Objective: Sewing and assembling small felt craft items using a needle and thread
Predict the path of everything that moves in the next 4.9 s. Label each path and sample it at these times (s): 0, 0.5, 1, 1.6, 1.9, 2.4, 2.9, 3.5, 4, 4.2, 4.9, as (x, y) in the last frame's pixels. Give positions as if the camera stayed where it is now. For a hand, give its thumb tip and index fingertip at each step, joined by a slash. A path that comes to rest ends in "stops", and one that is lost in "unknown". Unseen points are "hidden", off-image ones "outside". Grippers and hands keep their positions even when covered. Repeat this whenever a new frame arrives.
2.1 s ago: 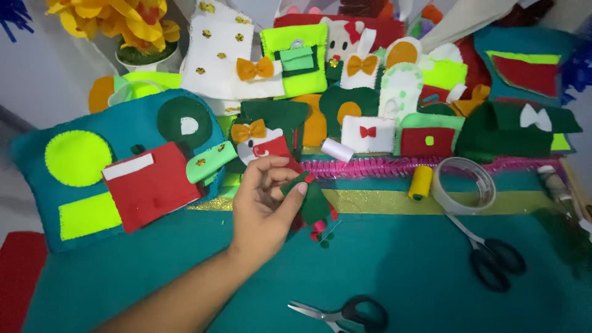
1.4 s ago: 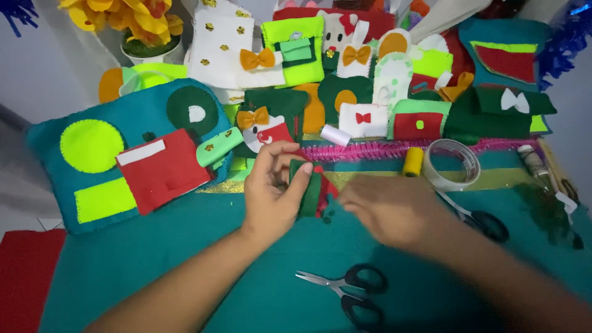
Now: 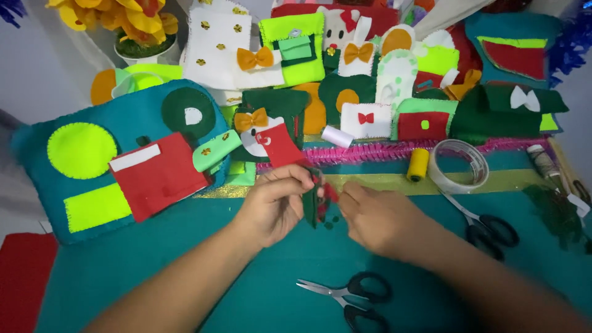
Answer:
dark green felt tree with red dot: (311, 203) (309, 202) (306, 198) (311, 205) (311, 212) (311, 208) (314, 214) stops
sewing needle with thread: hidden hidden hidden hidden (347, 194) (340, 183) (341, 194) stops
left hand: (308, 187)/(308, 181) (313, 190)/(320, 175) (316, 183)/(319, 165) (317, 196)/(321, 175) (323, 199)/(324, 183) (327, 189)/(327, 163) (328, 192)/(330, 168) (330, 196)/(332, 171) (334, 200)/(334, 173) (333, 200)/(335, 174) (331, 195)/(334, 167)
right hand: (350, 219)/(345, 209) (355, 207)/(357, 207) (358, 182)/(354, 181) (344, 265)/(350, 259) (353, 194)/(347, 186) (355, 185)/(348, 179) (351, 189)/(346, 189) (349, 187)/(340, 193) (346, 194)/(340, 200) (347, 196)/(343, 203) (346, 188)/(340, 194)

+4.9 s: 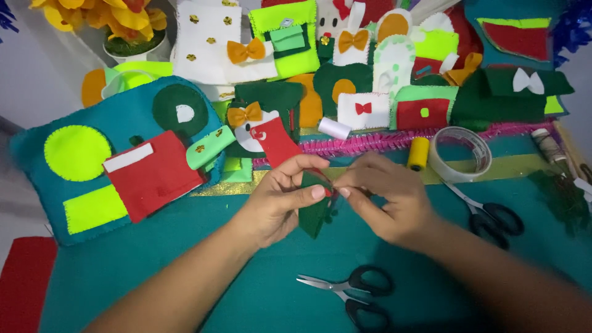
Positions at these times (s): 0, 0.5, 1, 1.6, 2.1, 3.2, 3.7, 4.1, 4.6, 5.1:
dark green felt tree with red dot: (313, 211) (313, 211) (317, 214) (304, 195) (304, 198) (307, 200) (309, 206) (305, 208) (302, 203) (312, 203)
left hand: (327, 190)/(330, 161) (329, 192)/(330, 163) (338, 199)/(336, 166) (315, 178)/(315, 149) (311, 182)/(316, 146) (313, 186)/(319, 152) (321, 191)/(327, 158) (322, 189)/(325, 161) stops
right hand: (342, 182)/(336, 189) (343, 183)/(338, 191) (346, 191)/(339, 187) (368, 192)/(358, 179) (371, 175)/(366, 170) (356, 186)/(353, 191) (348, 190)/(344, 191) (363, 173)/(350, 171) outside/(573, 47) (365, 179)/(360, 168)

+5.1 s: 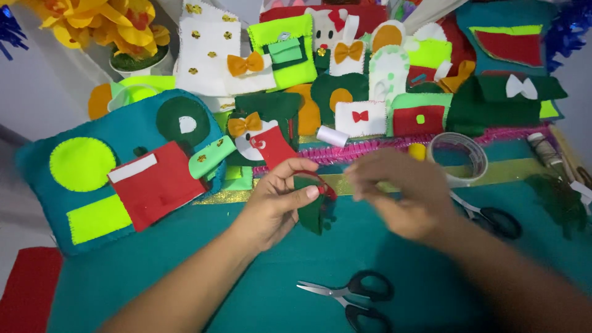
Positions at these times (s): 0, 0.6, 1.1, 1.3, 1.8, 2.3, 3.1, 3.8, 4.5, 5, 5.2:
dark green felt tree with red dot: (310, 209) (312, 211) (312, 212) (312, 212) (317, 214) (319, 214) (309, 197) (320, 211) (302, 199) (303, 196) (308, 197)
sewing needle with thread: hidden (330, 191) (328, 192) (328, 192) (332, 193) (331, 190) (330, 186) (337, 191) (367, 141) (354, 156) (349, 162)
left hand: (317, 194)/(318, 168) (318, 191)/(319, 166) (318, 189)/(318, 165) (319, 190)/(318, 167) (320, 192)/(318, 170) (328, 196)/(320, 174) (311, 180)/(307, 158) (328, 198)/(325, 167) (311, 179)/(312, 170) (311, 179)/(309, 166) (314, 181)/(313, 164)
right hand: (360, 184)/(355, 174) (341, 188)/(334, 191) (340, 190)/(333, 194) (339, 189)/(331, 198) (342, 186)/(331, 195) (334, 202)/(327, 200) (345, 187)/(341, 189) (346, 186)/(343, 190) (380, 150)/(367, 146) (521, 78)/(509, 80) (538, 90)/(523, 81)

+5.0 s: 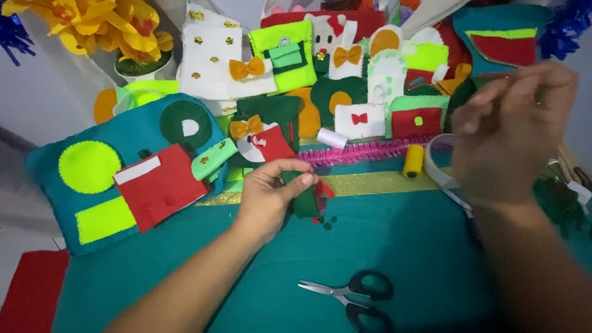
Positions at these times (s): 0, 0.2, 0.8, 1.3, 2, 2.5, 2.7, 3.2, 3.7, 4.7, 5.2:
dark green felt tree with red dot: (304, 196) (309, 197) (320, 205) (323, 207) (329, 212) (323, 207) (328, 207) (314, 192) (314, 193) (318, 196) (306, 203)
sewing needle with thread: (354, 157) (349, 162) (333, 181) (332, 184) (334, 189) (333, 187) (333, 187) (332, 185) (331, 192) (333, 192) (349, 160)
left hand: (313, 179)/(310, 167) (315, 181)/(314, 164) (330, 190)/(324, 173) (330, 196)/(327, 177) (331, 200)/(329, 180) (329, 200)/(321, 169) (329, 197)/(316, 162) (319, 183)/(312, 153) (322, 188)/(320, 159) (327, 195)/(326, 163) (317, 193)/(317, 163)
right hand: (516, 80)/(504, 82) (532, 92)/(518, 83) (343, 179)/(338, 181) (342, 181)/(333, 189) (343, 184)/(335, 190) (331, 203)/(322, 200) (350, 198)/(341, 202) (345, 186)/(341, 185) (343, 195)/(337, 196) (342, 193)/(339, 196) (363, 163)/(354, 156)

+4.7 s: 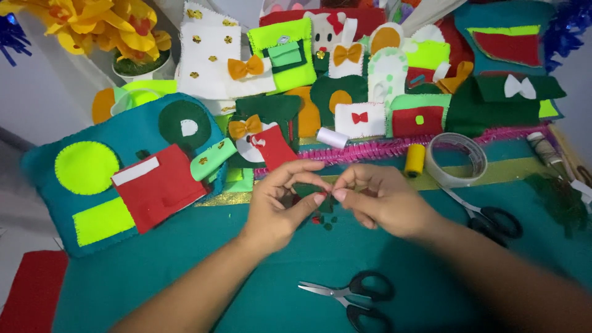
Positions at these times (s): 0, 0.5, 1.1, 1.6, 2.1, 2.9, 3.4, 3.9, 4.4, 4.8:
dark green felt tree with red dot: (316, 197) (304, 205) (305, 197) (302, 193) (312, 200) (318, 207) (322, 207) (321, 206) (311, 193) (309, 195)
sewing needle with thread: (331, 192) (347, 160) (397, 139) (364, 163) (332, 187) (329, 187) hidden hidden hidden (328, 184)
left hand: (325, 196)/(324, 163) (315, 194)/(315, 164) (318, 180)/(315, 165) (309, 178)/(310, 161) (322, 184)/(320, 160) (332, 196)/(328, 168) (329, 199)/(327, 174) (331, 201)/(331, 176) (321, 191)/(319, 166) (315, 189)/(309, 154)
right hand: (340, 194)/(337, 197) (361, 163)/(352, 156) (410, 120)/(393, 123) (495, 77)/(477, 77) (345, 184)/(339, 183) (339, 183)/(332, 192) (336, 192)/(328, 190) (336, 190)/(323, 187) (353, 183)/(345, 185) (339, 183)/(336, 185)

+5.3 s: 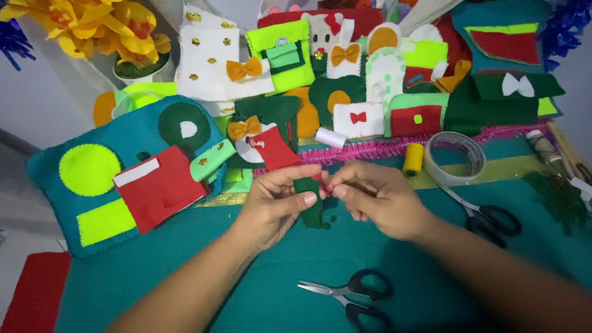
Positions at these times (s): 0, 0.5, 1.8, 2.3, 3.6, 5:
dark green felt tree with red dot: (311, 205) (300, 202) (310, 204) (313, 206) (308, 192) (304, 195)
sewing needle with thread: (327, 188) (332, 166) (327, 183) (326, 187) hidden (353, 145)
left hand: (319, 201)/(318, 166) (309, 186)/(319, 164) (328, 190)/(323, 164) (327, 196)/(323, 167) (320, 193)/(318, 160) (316, 184)/(313, 158)
right hand: (339, 187)/(332, 187) (359, 172)/(344, 169) (338, 182)/(330, 189) (337, 183)/(328, 189) (354, 180)/(342, 181) (373, 147)/(357, 151)

